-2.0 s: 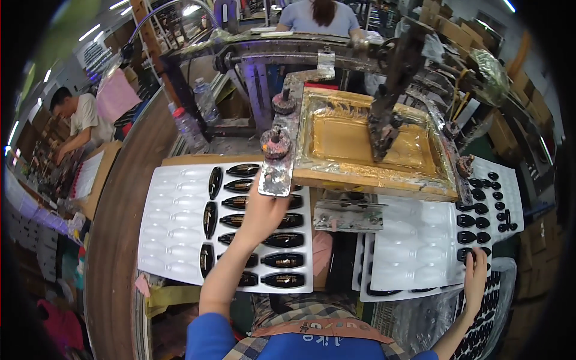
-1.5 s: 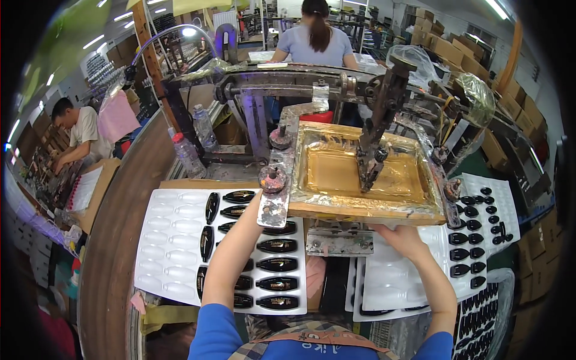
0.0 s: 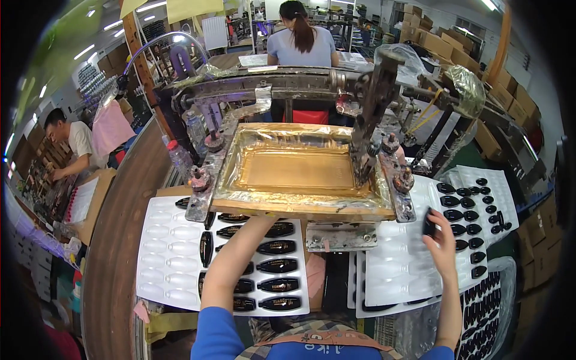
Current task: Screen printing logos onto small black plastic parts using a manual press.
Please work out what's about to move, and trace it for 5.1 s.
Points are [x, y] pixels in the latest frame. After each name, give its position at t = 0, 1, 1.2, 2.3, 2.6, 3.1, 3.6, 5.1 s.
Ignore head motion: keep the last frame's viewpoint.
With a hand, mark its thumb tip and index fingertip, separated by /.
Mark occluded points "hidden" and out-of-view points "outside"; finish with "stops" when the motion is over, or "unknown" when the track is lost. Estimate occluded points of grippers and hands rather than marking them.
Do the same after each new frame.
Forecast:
glossy black plastic bottle: [430, 222] hidden hidden [180, 225] [185, 230] stops
glossy black plastic bottle: hidden [460, 246] [464, 246] hidden hidden hidden [232, 203] [186, 247]
glossy black plastic bottle: hidden hidden hidden hidden [456, 231] [433, 215] hidden [278, 193]
left hand: [282, 185]/[285, 175] [174, 210]/[174, 215] [183, 201]/[180, 197] [164, 217]/[167, 220] [170, 224]/[168, 226] [289, 189]/[289, 177] [207, 191]/[208, 183] [258, 183]/[261, 178]
right hand: [426, 239]/[432, 219] [454, 244]/[467, 238] [463, 244]/[469, 239] [438, 222]/[446, 209] [452, 228]/[464, 223] [426, 225]/[430, 209] [348, 233]/[353, 212] [344, 230]/[352, 205]

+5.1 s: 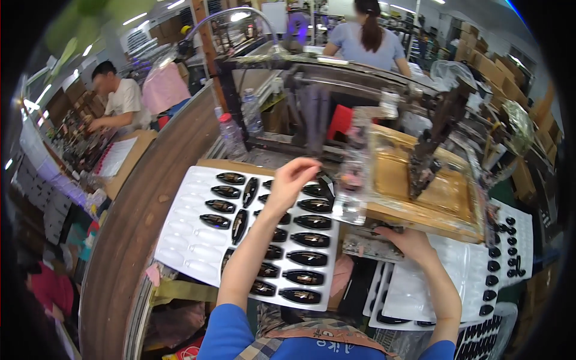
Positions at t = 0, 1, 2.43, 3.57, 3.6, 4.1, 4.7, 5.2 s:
glossy black plastic bottle: [325, 185] [210, 238] stops
glossy black plastic bottle: hidden [483, 229] hidden [245, 230] [230, 238] [196, 269] stops
left hand: [308, 172]/[311, 167] [216, 207]/[208, 212] [188, 244]/[185, 243] [229, 210]/[231, 209] [211, 219]/[214, 219] [179, 254]/[180, 265] [188, 235]/[185, 243] [340, 192]/[342, 183]
right hand: [381, 234]/[393, 212] [482, 229]/[486, 223] [457, 208]/[463, 202] [391, 239]/[402, 221] [400, 241]/[411, 222] [474, 258]/[484, 242] [486, 298]/[501, 293] [494, 301]/[495, 299]

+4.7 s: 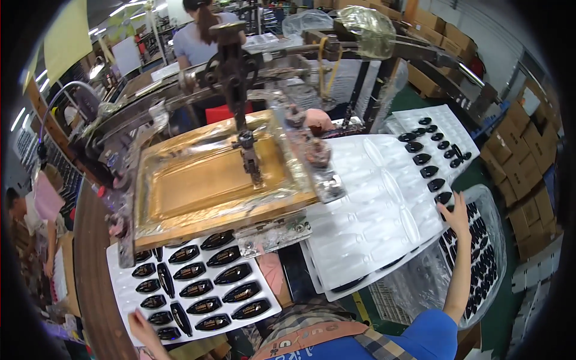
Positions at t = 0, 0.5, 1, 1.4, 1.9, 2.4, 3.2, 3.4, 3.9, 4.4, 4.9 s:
glossy black plastic bottle: [447, 211] [452, 209] hidden hidden hidden hidden [131, 232] [114, 253] [123, 262] [115, 263] [115, 263]
glossy black plastic bottle: [436, 184] [436, 184] [436, 184] [436, 184] [436, 184] [436, 184] [436, 184] [436, 184] [437, 182] [409, 178] hidden
left hand: [137, 309]/[141, 317] [215, 204]/[213, 195] [177, 185]/[179, 181] [103, 250]/[100, 250] [109, 248]/[109, 249] [154, 220]/[149, 207] [121, 222]/[123, 216] [103, 252]/[107, 255] [111, 260]/[112, 270] [196, 192]/[195, 181] [193, 173]/[196, 165]
right hand: [442, 206]/[456, 193] [452, 203]/[453, 200] [316, 208]/[317, 181] [287, 222]/[290, 195] [442, 194]/[453, 186] [445, 193]/[446, 185] [327, 205]/[328, 182] [392, 173]/[396, 160] [433, 179]/[442, 175] [408, 185]/[410, 171] [284, 214]/[286, 191]

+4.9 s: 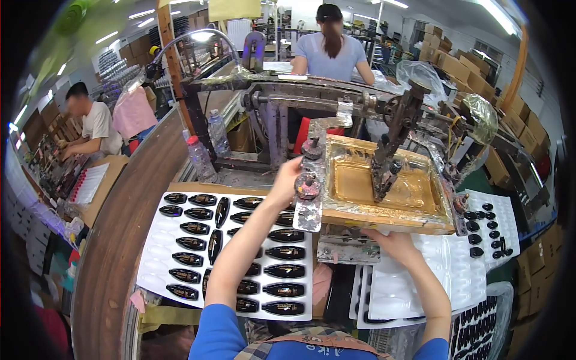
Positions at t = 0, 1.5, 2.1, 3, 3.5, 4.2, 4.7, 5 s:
glossy black plastic bottle: hidden hidden [169, 222] [163, 237] stops
glossy black plastic bottle: [476, 252] [414, 238] hidden hidden hidden [152, 247] [158, 253] [158, 253]
left hand: [308, 169]/[312, 163] [302, 187]/[305, 179] [154, 212]/[156, 210] [253, 199]/[253, 189] [310, 176]/[312, 174] [135, 235]/[139, 241] [146, 233]/[142, 237] [237, 161]/[242, 153]
right hand: [367, 237]/[374, 219] [408, 242]/[414, 224] [442, 232]/[449, 221] [466, 240]/[471, 232] [365, 238]/[372, 220] [393, 222]/[393, 213] [392, 224]/[393, 214] [382, 224]/[384, 213]

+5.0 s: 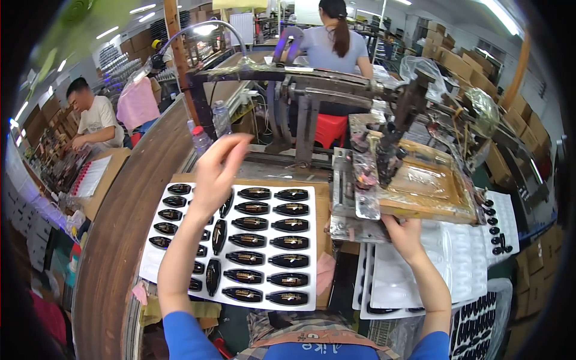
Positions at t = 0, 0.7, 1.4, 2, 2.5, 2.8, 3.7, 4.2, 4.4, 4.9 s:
glossy black plastic bottle: hidden hidden [304, 226] [266, 217] [262, 274] [347, 302] [371, 305] [308, 308] [302, 304] [311, 311]
wooden printing screen with gold ink: [423, 182] [425, 181] [363, 167] [353, 165] [352, 167] [342, 167] [368, 175] stops
left hand: [245, 148]/[250, 141] [374, 70]/[372, 84] [376, 69]/[372, 82] [376, 71]/[370, 83] [376, 73]/[372, 86] [377, 73]/[372, 84] [336, 298]/[344, 295] [294, 311]/[309, 300] [290, 310]/[302, 296] [300, 319]/[309, 300]
right hand: [385, 214]/[386, 203] [384, 206]/[384, 195] [326, 217]/[323, 203] [270, 235]/[261, 223] [279, 275]/[263, 256] [353, 316]/[342, 282] [376, 319]/[365, 285] [325, 303]/[324, 286] [323, 301]/[330, 279] [316, 303]/[316, 288]

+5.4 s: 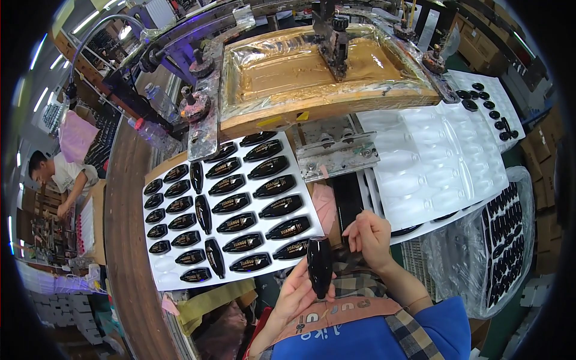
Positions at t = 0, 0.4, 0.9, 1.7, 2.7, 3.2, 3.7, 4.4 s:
glossy black plastic bottle: [320, 266] [312, 271] [314, 261] [335, 258] [319, 264] [346, 269] [351, 285] [324, 280]
small pink wiping cloth: [323, 205] [323, 207] [349, 231] [345, 264] [369, 215] [365, 241] [324, 241] [302, 206]
left hand: [308, 280]/[316, 252] [301, 288]/[312, 264] [302, 278]/[310, 245] [323, 274]/[319, 243] [294, 261]/[344, 259] [338, 286]/[349, 263] [337, 276]/[356, 287] [300, 277]/[340, 271]
right hand: [356, 216]/[347, 222] [327, 205]/[326, 193] [354, 231]/[355, 221] [346, 260]/[343, 253] [378, 210]/[375, 212] [363, 240]/[360, 234] [370, 245]/[348, 258] [332, 209]/[327, 196]

